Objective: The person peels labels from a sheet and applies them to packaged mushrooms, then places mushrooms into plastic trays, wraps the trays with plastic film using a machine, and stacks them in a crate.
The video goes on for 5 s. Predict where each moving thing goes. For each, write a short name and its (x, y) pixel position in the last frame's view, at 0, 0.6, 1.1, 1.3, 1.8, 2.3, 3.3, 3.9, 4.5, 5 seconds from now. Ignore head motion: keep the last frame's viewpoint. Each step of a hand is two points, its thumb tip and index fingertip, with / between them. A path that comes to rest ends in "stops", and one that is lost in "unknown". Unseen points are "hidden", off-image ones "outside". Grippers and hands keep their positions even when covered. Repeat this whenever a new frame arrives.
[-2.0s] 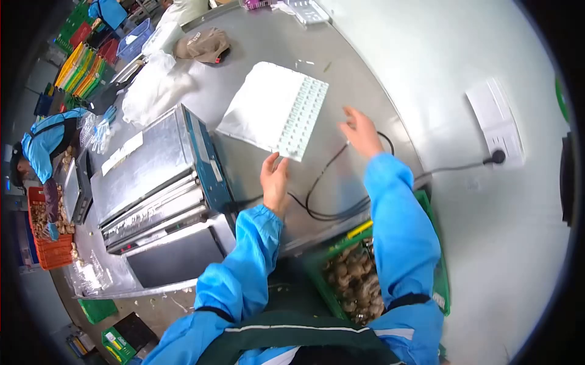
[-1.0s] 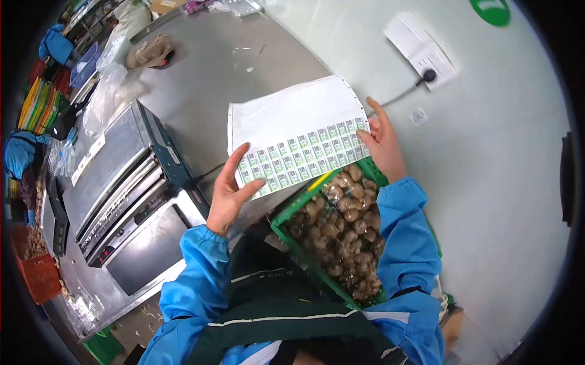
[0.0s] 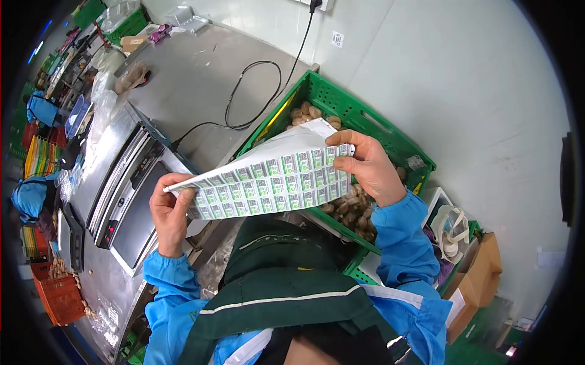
white sheet of green labels: (265, 175) (241, 203) (240, 199) (239, 196) (242, 199) (258, 200) (291, 201) (301, 223) (311, 221) (317, 207)
left hand: (186, 188)/(185, 185) (178, 198)/(177, 197) (190, 190)/(190, 189) (195, 189)/(196, 189) (200, 190)/(200, 191) (215, 186)/(215, 186) (248, 184)/(247, 183) (266, 194)/(266, 194) (277, 192)/(278, 190) (284, 187)/(285, 185)
right hand: (331, 163)/(327, 148) (292, 171)/(290, 159) (283, 171)/(277, 139) (281, 170)/(274, 143) (285, 143)/(292, 141) (306, 158)/(309, 150) (317, 192)/(314, 191) (360, 189)/(364, 185) (380, 205)/(383, 203) (332, 203)/(332, 198)

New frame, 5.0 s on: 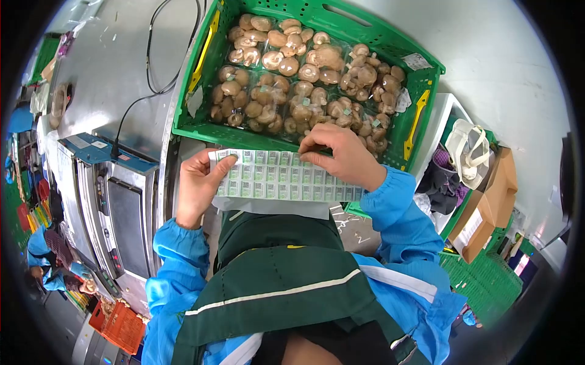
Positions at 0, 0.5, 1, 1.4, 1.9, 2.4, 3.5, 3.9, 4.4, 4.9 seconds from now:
white sheet of green labels: (283, 181) (285, 178) (296, 178) (297, 174) (298, 174) (285, 165) (213, 129) (192, 108) (198, 96) (112, 53)
small green and white label: hidden (286, 113) (396, 72) (386, 68) (357, 51) hidden hidden hidden hidden hidden
left hand: (232, 159)/(234, 155) (249, 153)/(250, 148) (247, 148)/(248, 143) (249, 143)/(250, 139) (249, 144)/(252, 140) (230, 141)/(233, 137) (144, 136)/(150, 136) (126, 130)/(132, 133) (124, 115)/(131, 120) (78, 108)/(82, 102)
right hand: (306, 162)/(305, 154) (306, 156)/(297, 119) (395, 69)/(400, 69) (387, 59)/(391, 56) (360, 44)/(362, 39) (307, 50)/(305, 46) (286, 22)/(281, 12) (256, 19)/(262, 16) (187, 18)/outside outside

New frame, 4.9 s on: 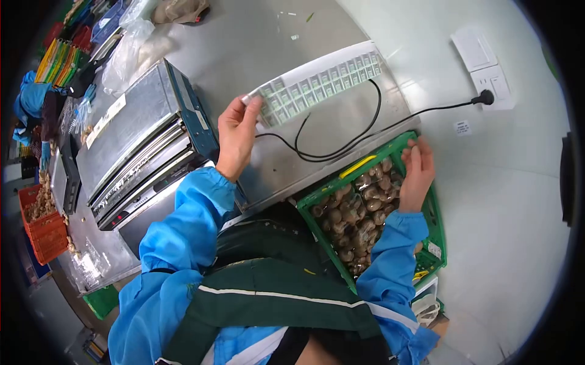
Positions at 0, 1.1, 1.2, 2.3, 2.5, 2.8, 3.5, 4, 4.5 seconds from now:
white sheet of green labels: (315, 84) (282, 80) stops
clear tray of mushrooms: hidden (80, 187) (80, 187) (89, 213) (73, 203) (98, 161) (100, 159) (103, 158) (105, 157)
left hand: (257, 102)/(262, 99) (93, 223)/(94, 218) (89, 217)/(90, 213) (96, 233)/(93, 228) (78, 225)/(75, 218) (89, 187)/(87, 175) (95, 185)/(91, 172) (95, 185)/(92, 173) (99, 213)/(95, 207)
right hand: (413, 149)/(417, 138) (145, 196)/(144, 190) (128, 206)/(127, 200) (89, 190)/(92, 189) (73, 179)/(75, 175) (105, 140)/(110, 133) (103, 183)/(95, 173) (105, 181)/(103, 177) (131, 167)/(137, 162)

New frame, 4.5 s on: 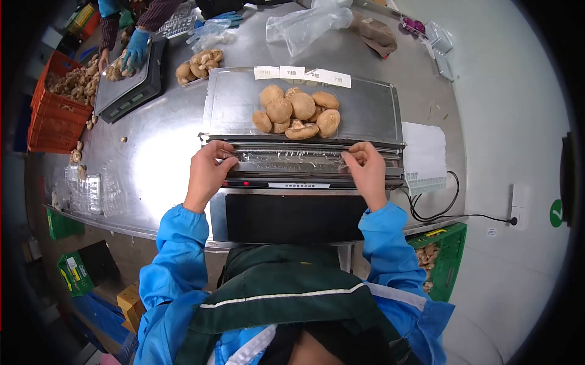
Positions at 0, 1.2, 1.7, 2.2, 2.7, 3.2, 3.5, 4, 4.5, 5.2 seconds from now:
clear tray of mushrooms: (297, 113) (296, 209) (296, 239) (306, 267) (358, 276) (437, 250) (429, 245) stops
clear tray of mushrooms: (119, 68) (119, 68) (119, 68) (119, 68) (119, 68) (119, 68) (119, 68) (119, 68) (192, 105) (171, 133)
left hand: (226, 162)/(221, 150) (250, 181)/(264, 192) (247, 233)/(254, 241) (292, 255)/(294, 248) (322, 256)/(331, 259) (391, 257)/(391, 249) (390, 251)/(388, 243) (250, 169)/(250, 159) (171, 124)/(169, 121) (164, 157)/(162, 153)
right hand: (348, 155)/(354, 155) (329, 208)/(324, 181) (347, 221)/(340, 222) (326, 278)/(314, 261) (413, 255)/(392, 243) (440, 260)/(438, 254) (431, 244)/(432, 244) (446, 161)/(446, 153) (175, 102)/(178, 98) (159, 139)/(162, 128)

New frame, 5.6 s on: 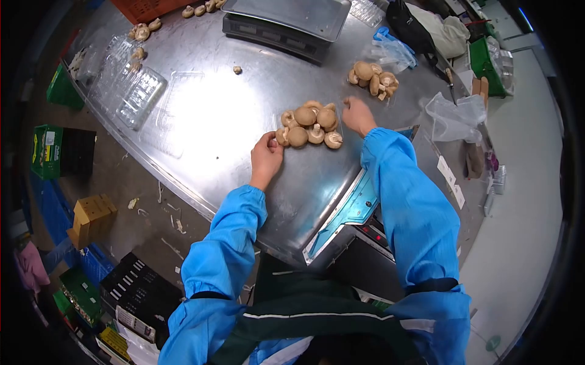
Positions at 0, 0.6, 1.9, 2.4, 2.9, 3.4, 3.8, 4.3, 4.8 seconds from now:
clear tray of mushrooms: (309, 126) (387, 142) (475, 241) (431, 216) (382, 275) (340, 297) (347, 316) (399, 323) (385, 323)
left hand: (279, 146)/(276, 135) (348, 158)/(348, 135) (427, 267)/(428, 257) (448, 193)/(439, 198) (391, 259)/(382, 270) (322, 284)/(319, 291) (368, 300)/(368, 293) (397, 328)/(401, 318) (397, 319)/(399, 311)
right hand: (337, 110)/(340, 106) (428, 161)/(425, 151) (476, 286)/(474, 285) (462, 230)/(455, 218) (410, 287)/(400, 286) (380, 305)/(376, 304) (360, 330)/(358, 322) (407, 337)/(408, 328) (388, 329)/(386, 331)

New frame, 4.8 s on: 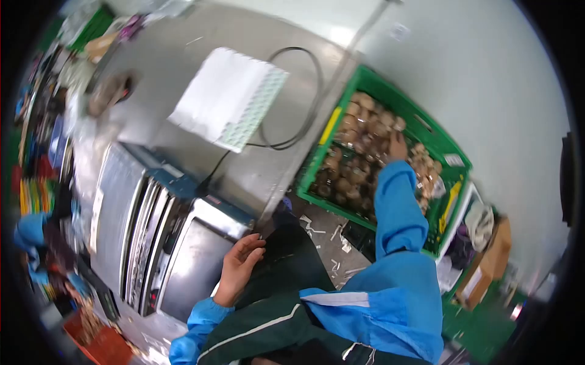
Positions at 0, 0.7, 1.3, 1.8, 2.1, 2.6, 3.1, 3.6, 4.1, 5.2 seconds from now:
clear tray of mushrooms: (382, 132) hidden hidden hidden hidden hidden hidden hidden hidden (382, 164)
clear tray of mushrooms: (95, 254) (95, 254) (96, 248) (92, 254) (108, 251) (108, 251) (106, 250) (178, 298) (204, 300) (277, 243)
left hand: (260, 252)/(257, 236) (108, 297)/(107, 293) (101, 267)/(99, 263) (102, 281)/(97, 271) (118, 288)/(111, 281) (140, 321)/(133, 311) (89, 253)/(94, 249) (145, 301)/(160, 303) (180, 324)/(191, 323) (245, 273)/(239, 250)
right hand: (390, 133)/(397, 131) (81, 224)/(81, 217) (98, 233)/(95, 225) (94, 236)/(93, 225) (117, 232)/(114, 223) (135, 259)/(135, 258) (87, 221)/(87, 208) (151, 275)/(159, 272) (194, 270)/(197, 268) (295, 269)/(290, 237)

